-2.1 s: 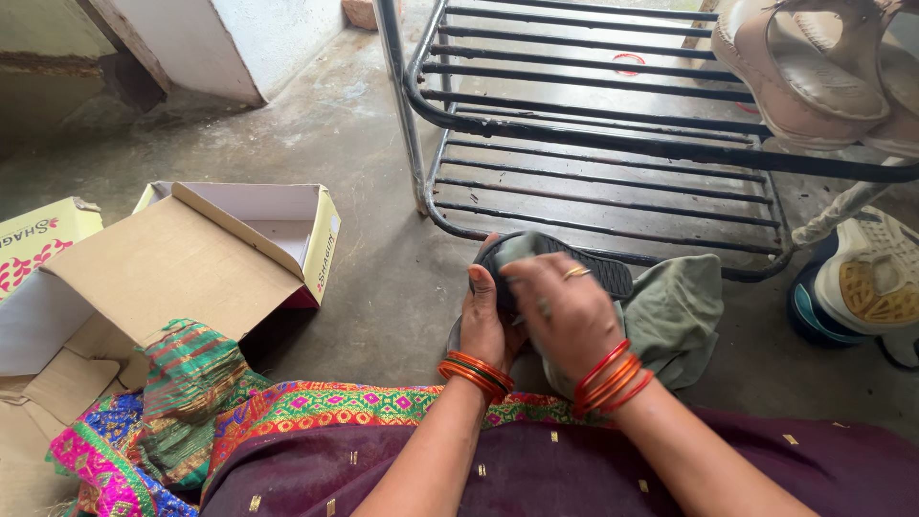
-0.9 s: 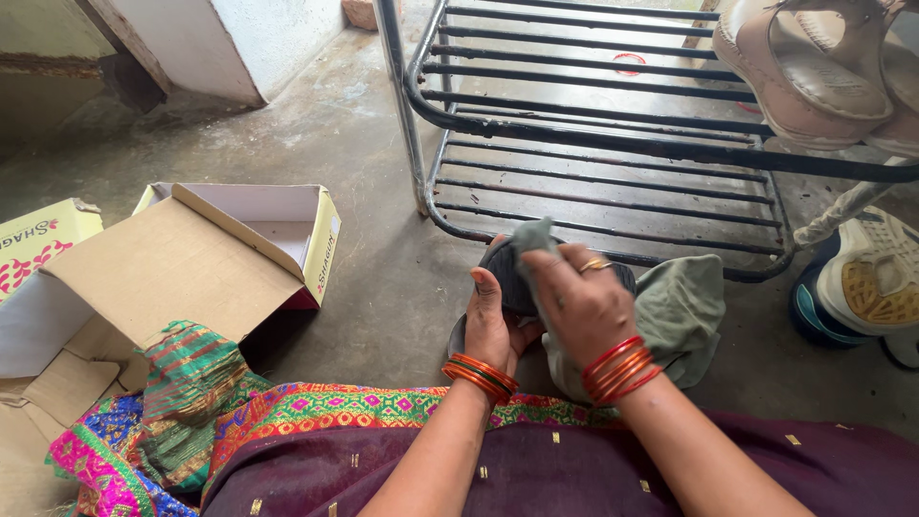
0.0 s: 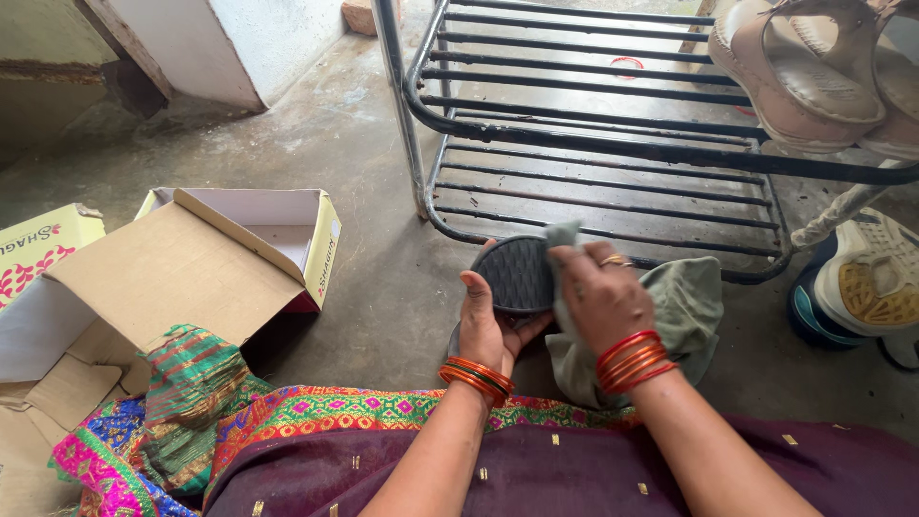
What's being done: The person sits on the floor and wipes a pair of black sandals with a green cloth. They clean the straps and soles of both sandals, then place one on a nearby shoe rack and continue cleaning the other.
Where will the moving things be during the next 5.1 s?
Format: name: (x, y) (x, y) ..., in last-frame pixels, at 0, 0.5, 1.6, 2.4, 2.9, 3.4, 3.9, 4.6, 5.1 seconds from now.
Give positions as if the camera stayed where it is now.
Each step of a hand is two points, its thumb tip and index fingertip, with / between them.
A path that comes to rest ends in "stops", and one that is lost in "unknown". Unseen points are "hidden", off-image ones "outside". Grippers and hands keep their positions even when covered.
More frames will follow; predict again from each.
black studded sandal: (546, 276) (561, 266) (525, 291) (557, 290) (554, 294) (548, 285) (558, 291) (556, 291) (550, 287)
green cloth: (650, 323) (628, 331) (625, 321) (654, 330) stops
left hand: (460, 274)/(493, 242) (477, 263)/(504, 236) (476, 304)/(454, 261) (457, 269)/(485, 239) (458, 272)/(485, 248) (453, 271)/(481, 244) (460, 278)/(497, 250) (455, 277)/(489, 250) (450, 273)/(487, 250)
right hand: (562, 263)/(556, 252) (637, 242)/(636, 230) (629, 244)/(636, 209) (506, 310)/(490, 272) (508, 315)/(493, 293) (515, 349)/(502, 322) (499, 292)/(499, 267) (497, 309)/(494, 282) (512, 342)/(503, 316)

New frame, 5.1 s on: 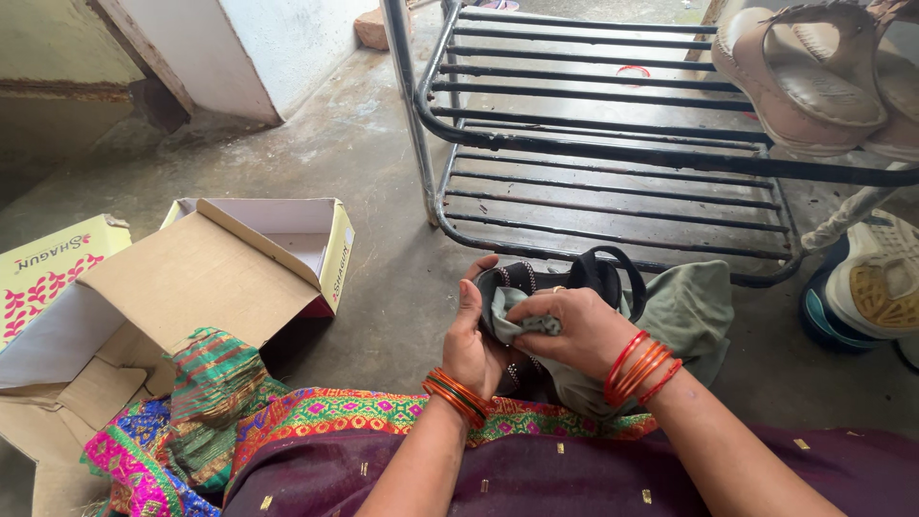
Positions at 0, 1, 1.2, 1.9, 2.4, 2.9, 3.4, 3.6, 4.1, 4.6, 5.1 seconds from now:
black studded sandal: (556, 290) (539, 296) (537, 296) (531, 297) (536, 299) (536, 300) (538, 301) (539, 302) stops
left hand: (458, 277)/(494, 253) (472, 294)/(470, 262) (474, 299)/(468, 263) (491, 308)/(476, 268) (503, 307)/(479, 264) stops
right hand: (519, 344)/(510, 319) (541, 329)/(519, 308) (538, 313)/(520, 291) (528, 324)/(518, 311) (543, 301)/(536, 279) (545, 303)/(540, 284) (540, 311)/(532, 287) (542, 311)/(535, 288) (540, 317)/(532, 297) (554, 313)/(554, 298) (541, 319)/(533, 301)

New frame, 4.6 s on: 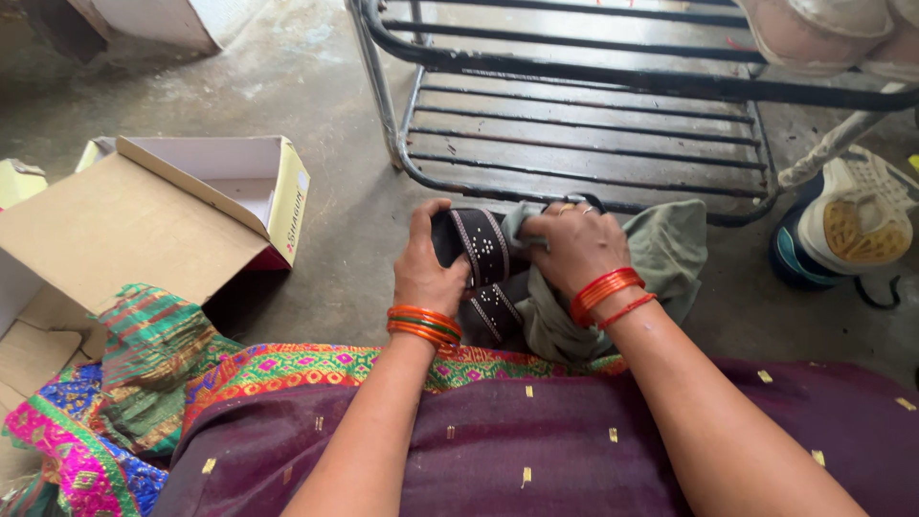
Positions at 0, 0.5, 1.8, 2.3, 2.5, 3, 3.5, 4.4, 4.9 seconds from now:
green cloth: (636, 273) (636, 275) (630, 276) (631, 273) (631, 273) (630, 274) (631, 273) (599, 277) (605, 287)
left hand: (469, 248)/(441, 203) (469, 252)/(442, 202) (468, 253)/(443, 203) (470, 252)/(443, 203) (470, 252)/(443, 201) (449, 230)/(439, 200) (463, 216)/(448, 202) (471, 236)/(431, 206) (462, 237)/(424, 208)
right hand: (526, 251)/(526, 235) (513, 257)/(504, 238) (511, 259)/(502, 235) (521, 243)/(512, 225) (513, 263)/(505, 249) (513, 259)/(496, 235) (534, 239)/(523, 224) (596, 206)/(588, 190) (598, 224)/(582, 207)

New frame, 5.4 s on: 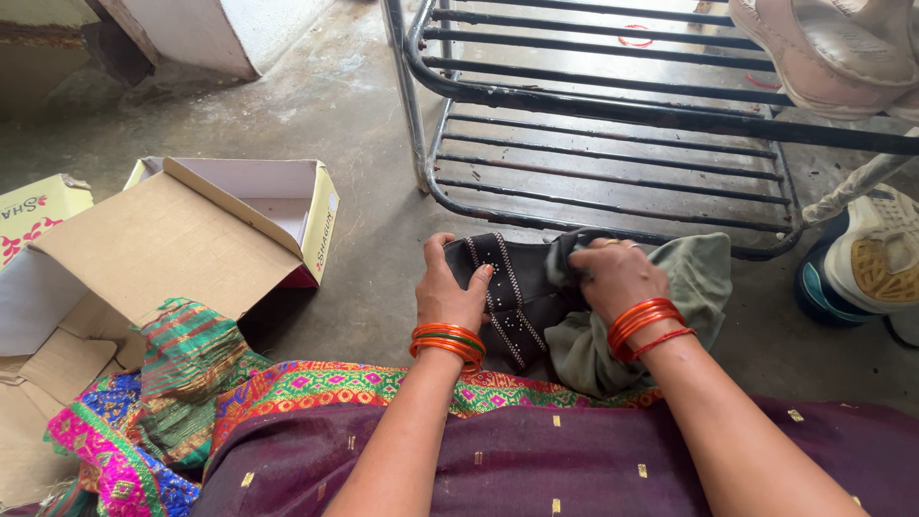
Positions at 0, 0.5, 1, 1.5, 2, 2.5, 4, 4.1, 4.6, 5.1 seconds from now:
green cloth: (639, 316) (640, 317) (638, 317) (639, 316) (639, 316) (637, 315) (634, 311) (634, 312) (655, 303) (660, 304)
right hand: (591, 276)/(571, 258) (570, 274)/(571, 266) (602, 263)/(598, 249) (568, 271)/(573, 262) (563, 269)/(574, 258) (587, 261)/(599, 250) (591, 236)/(598, 225) (581, 235)/(587, 227) (557, 267)/(540, 252) (551, 295)/(540, 291)

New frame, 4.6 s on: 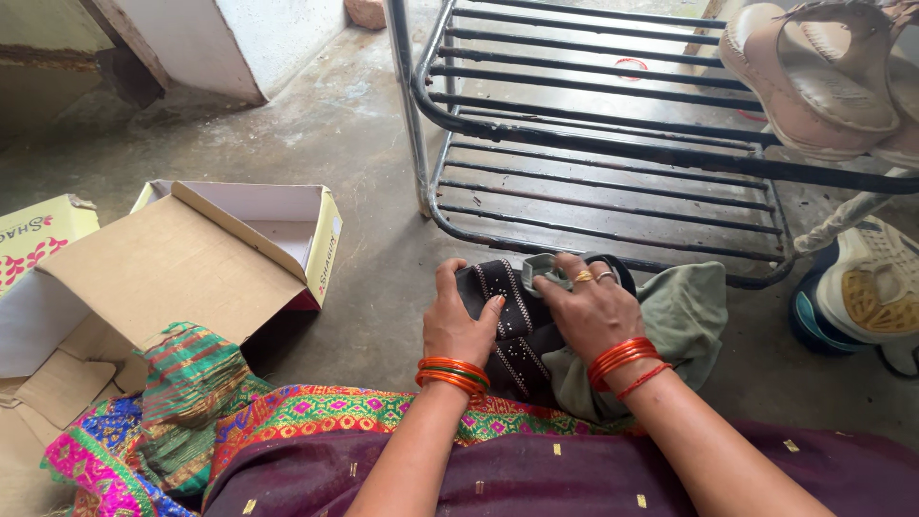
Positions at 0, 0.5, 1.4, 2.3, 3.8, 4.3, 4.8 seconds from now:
black studded sandal: (534, 294) (536, 296) (538, 293) (541, 291) (553, 281) (564, 276) (537, 292)
green cloth: (653, 333) (658, 333) (660, 324) (665, 317) (669, 323) (679, 317) (640, 330)
left hand: (498, 294)/(459, 259) (496, 297)/(460, 264) (502, 296)/(464, 258) (501, 276)/(470, 257) (456, 263)/(470, 237) (475, 268)/(487, 238) (460, 269)/(457, 265)
right hand: (556, 296)/(540, 281) (550, 322)/(539, 318) (553, 293)/(542, 284) (552, 293)/(544, 279) (506, 321)/(489, 297) (508, 284)/(497, 256) (599, 255)/(586, 231)

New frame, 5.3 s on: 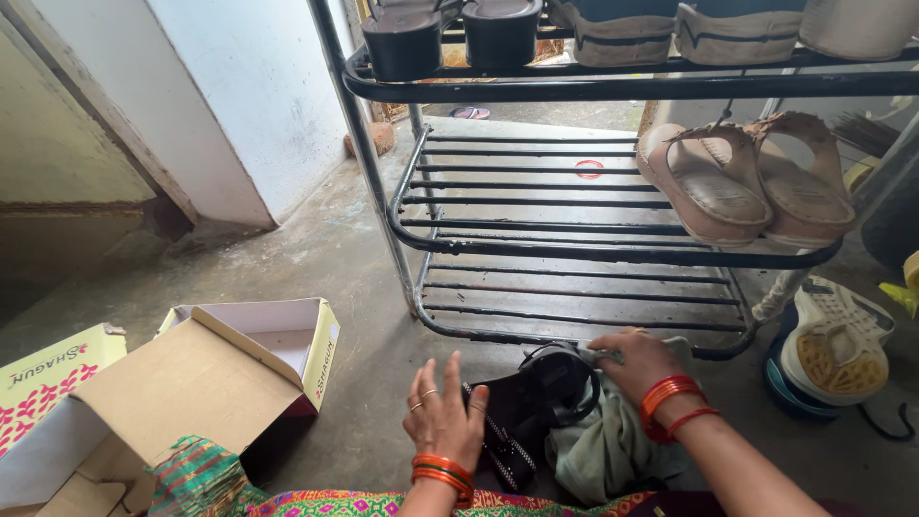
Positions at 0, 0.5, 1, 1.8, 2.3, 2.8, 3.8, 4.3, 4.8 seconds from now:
black studded sandal: (520, 398) (503, 411) (503, 415) (501, 418) (493, 418) (484, 423) stops
left hand: (482, 388)/(452, 355) (558, 401)/(562, 350) (543, 393)/(543, 377) (519, 392)/(531, 382) (518, 387)/(528, 375) (508, 387)/(514, 370) (517, 376)/(524, 350) (543, 427)/(526, 368) (540, 426)/(523, 370)
right hand: (596, 361)/(587, 345) (586, 380)/(579, 358) (570, 369)/(599, 359) (572, 367)/(579, 352) (553, 374)/(561, 357) (539, 383)/(534, 363) (561, 384)/(557, 366) (553, 374)/(545, 362) (552, 377)/(543, 370)

